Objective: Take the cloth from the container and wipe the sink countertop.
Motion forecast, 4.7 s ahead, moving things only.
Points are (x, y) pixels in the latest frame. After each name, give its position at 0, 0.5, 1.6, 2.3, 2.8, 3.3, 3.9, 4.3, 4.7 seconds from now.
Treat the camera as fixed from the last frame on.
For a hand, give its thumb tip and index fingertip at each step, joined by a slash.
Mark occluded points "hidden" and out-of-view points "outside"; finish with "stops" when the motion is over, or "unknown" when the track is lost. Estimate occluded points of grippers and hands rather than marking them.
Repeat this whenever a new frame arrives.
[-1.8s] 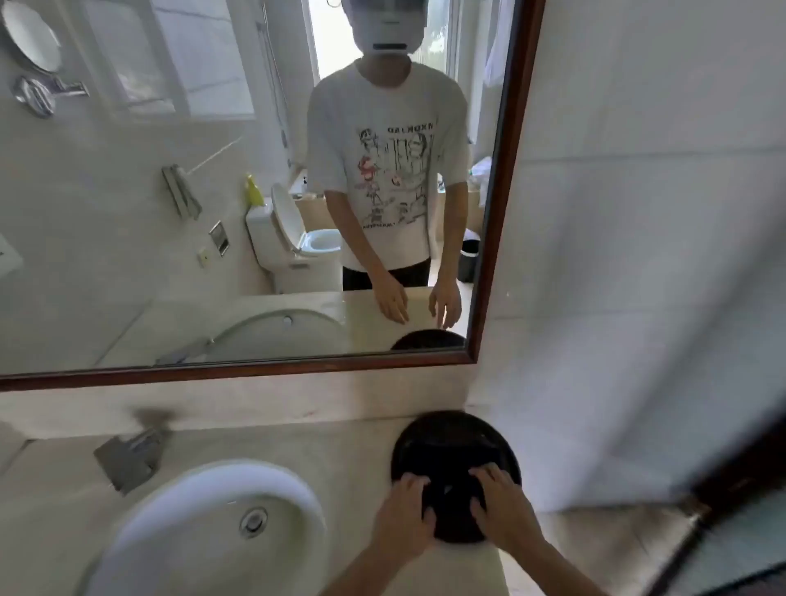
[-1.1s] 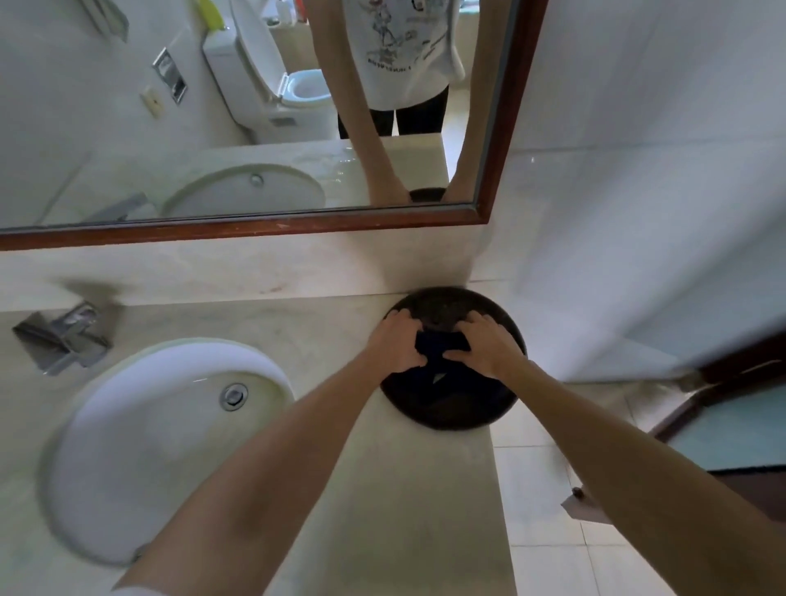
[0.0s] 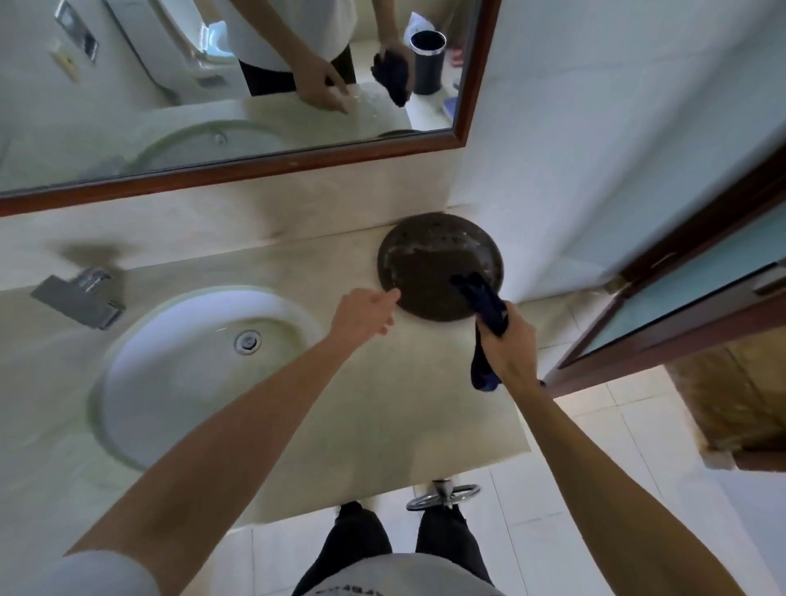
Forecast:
dark blue cloth: (488, 326) (456, 366) (490, 387) (290, 391) (432, 345) (320, 391) (211, 284) (223, 279) (300, 265)
left hand: (396, 289)/(392, 309) (265, 414)/(268, 419) (257, 414)/(256, 436) (223, 422)/(231, 439) (232, 422)/(233, 441) stops
right hand: (481, 318)/(487, 311) (449, 368)/(470, 356) (487, 388)/(494, 374) (281, 396)/(297, 384) (430, 347)/(439, 333) (314, 393)/(325, 375) (227, 286)/(201, 285) (234, 283)/(217, 276) (321, 270)/(295, 256)

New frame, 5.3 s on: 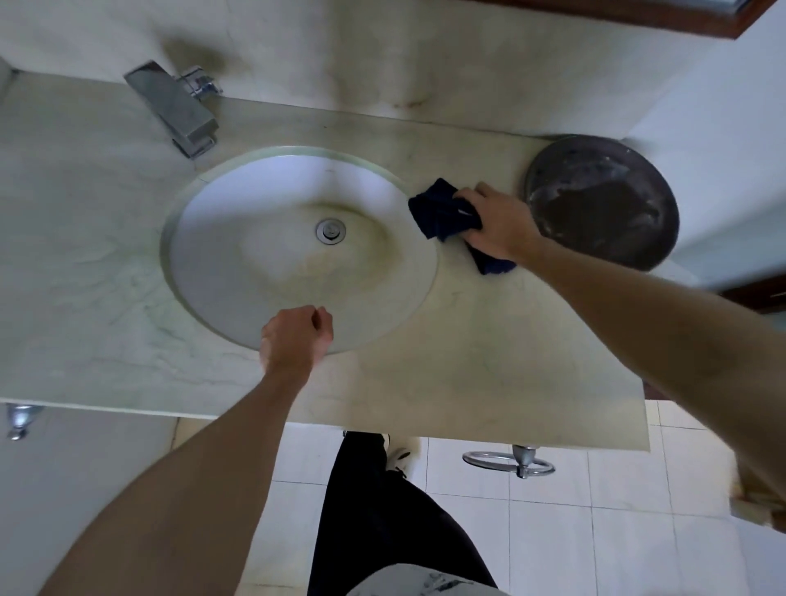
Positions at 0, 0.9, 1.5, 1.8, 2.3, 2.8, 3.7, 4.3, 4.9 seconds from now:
dark blue cloth: (458, 222) (484, 278) (331, 355) (337, 245) (458, 205) (406, 267) (306, 123) (305, 127) (385, 148)
left hand: (319, 307)/(315, 336) (305, 303)/(308, 329) (270, 280)/(290, 298) (258, 274)/(280, 284) (304, 302)/(309, 320) (305, 302)/(310, 325) (311, 314)/(311, 335) (309, 306)/(312, 336) (310, 306)/(314, 333)
right hand: (461, 231)/(459, 199) (486, 285)/(492, 263) (310, 371)/(342, 353) (350, 232)/(349, 232) (469, 221)/(471, 190) (403, 261)/(403, 252) (311, 118)/(343, 103) (314, 179)/(281, 137) (385, 182)/(370, 134)

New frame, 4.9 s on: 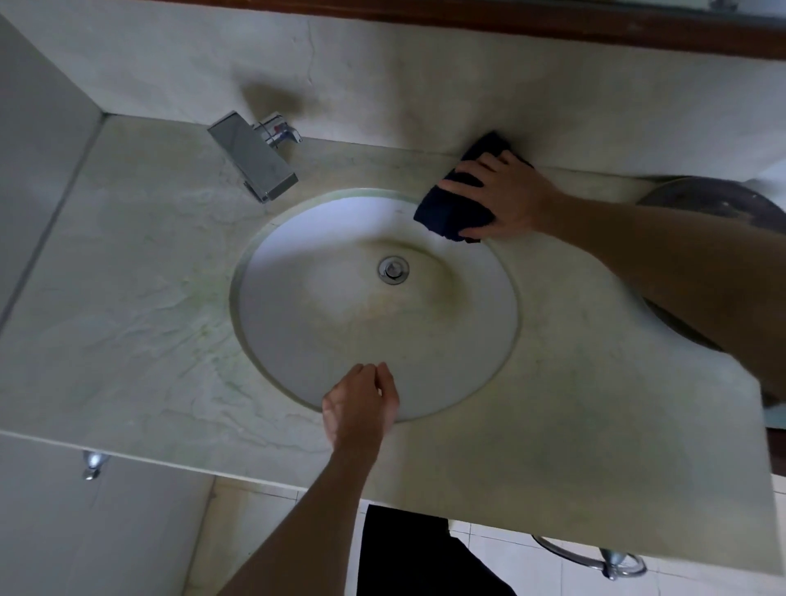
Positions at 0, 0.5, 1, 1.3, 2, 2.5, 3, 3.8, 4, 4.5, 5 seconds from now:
dark blue cloth: (464, 193) (541, 259) (574, 237) (543, 193) (543, 217) (549, 313) (664, 375) (480, 371) (661, 406) (704, 484) (410, 360)
left hand: (378, 364)/(379, 392) (381, 362)/(379, 394) (381, 364)/(382, 402) (382, 365)/(379, 406) (382, 363)/(380, 403) (384, 362)/(381, 400) (379, 365)/(379, 401) (378, 366)/(373, 407) (380, 366)/(372, 400) stops
right hand: (461, 230)/(447, 177) (513, 271)/(543, 243) (565, 212)/(581, 241) (516, 197)/(548, 169) (527, 232)/(547, 195) (532, 330)/(556, 298) (654, 375)/(679, 371) (467, 370)/(491, 366) (661, 397)/(682, 408) (676, 485)/(730, 493) (386, 352)/(413, 355)

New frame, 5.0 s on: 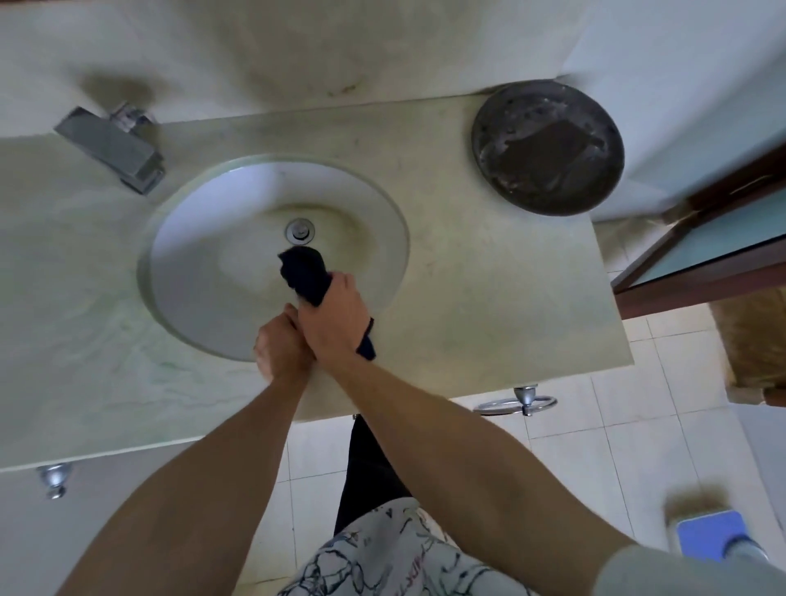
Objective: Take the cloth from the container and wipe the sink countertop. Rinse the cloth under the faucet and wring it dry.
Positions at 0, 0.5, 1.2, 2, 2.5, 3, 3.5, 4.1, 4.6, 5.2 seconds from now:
dark blue cloth: (319, 292) (591, 251) (338, 229) (370, 214) (372, 132) (424, 202) (422, 326) (270, 293) (232, 222) (214, 212)
left hand: (284, 307)/(299, 338) (291, 304)/(302, 338) (286, 287)/(310, 300) (335, 209)/(325, 195) (320, 311)/(324, 317) (322, 307)/(321, 333) (311, 296)/(325, 319) (207, 259)/(250, 274) (243, 238)/(216, 235) (215, 211)/(208, 200)
right hand: (294, 289)/(323, 289) (576, 250)/(603, 252) (344, 190)/(331, 208) (364, 181)/(362, 191) (375, 146)/(362, 126) (427, 220)/(419, 192) (423, 341)/(434, 310) (263, 264)/(274, 268) (242, 237)/(234, 209) (141, 117)/(139, 119)

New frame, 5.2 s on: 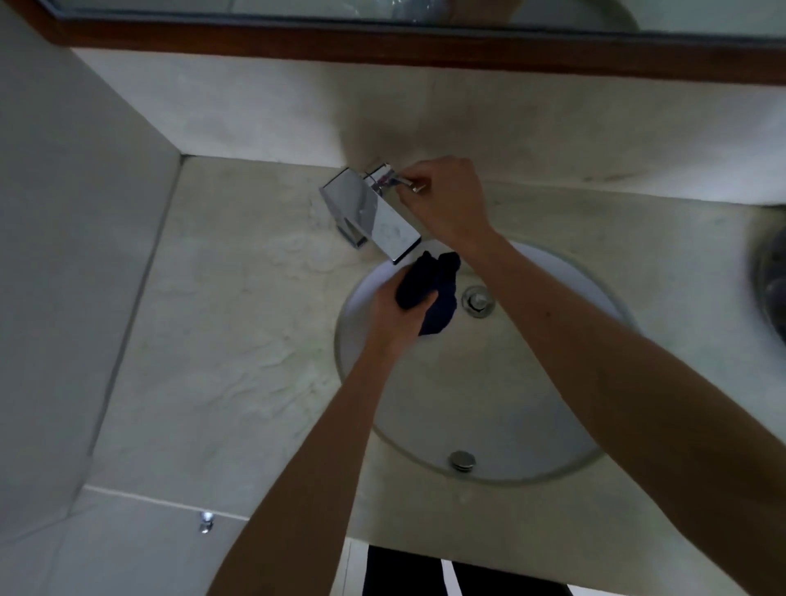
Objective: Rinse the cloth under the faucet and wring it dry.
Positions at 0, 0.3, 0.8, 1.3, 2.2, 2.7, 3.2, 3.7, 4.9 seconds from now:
dark blue cloth: (430, 290) (423, 283) (411, 289) (411, 295) (391, 291) (416, 290) (420, 290) (471, 312) (479, 340)
left hand: (434, 291)/(424, 273) (423, 284)/(414, 282) (423, 289)/(406, 270) (433, 287)/(416, 284) (401, 277)/(379, 265) (419, 271)/(413, 265) (425, 274)/(420, 278) (461, 262)/(465, 249) (483, 281)/(490, 270)
right hand: (401, 186)/(392, 183) (400, 176)/(404, 179) (430, 270)/(416, 279) (419, 259)/(416, 268) (409, 271)/(408, 284) (446, 248)/(441, 252) (417, 196)/(407, 176) (477, 284)/(462, 291) (454, 363)/(458, 352)

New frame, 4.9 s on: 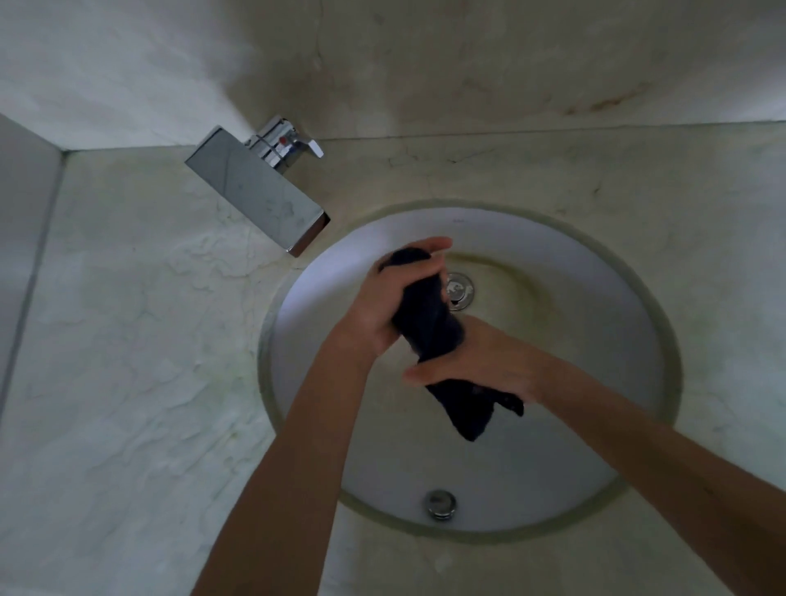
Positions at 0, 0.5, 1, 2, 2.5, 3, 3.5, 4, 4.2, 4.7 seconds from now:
dark blue cloth: (443, 344) (464, 346) (452, 378) (446, 327) (485, 356) (455, 322) (432, 345) (425, 351) (418, 358) hidden
left hand: (442, 266)/(450, 250) (421, 258)/(439, 270) (408, 245)/(422, 240) (413, 228)/(450, 244) (449, 245)/(458, 226) (453, 232)/(463, 249) (436, 288)/(431, 285) (437, 290)/(423, 303) (422, 300)/(413, 302) (418, 297)/(412, 293)
right hand: (409, 380)/(418, 363) (439, 351)/(426, 351) (448, 351)/(375, 380) (426, 345)/(431, 334) (507, 389)/(424, 374) (429, 357)/(447, 355) (427, 360)/(433, 343) (429, 364)/(439, 348) (416, 369)/(423, 354) (419, 357)/(426, 338)

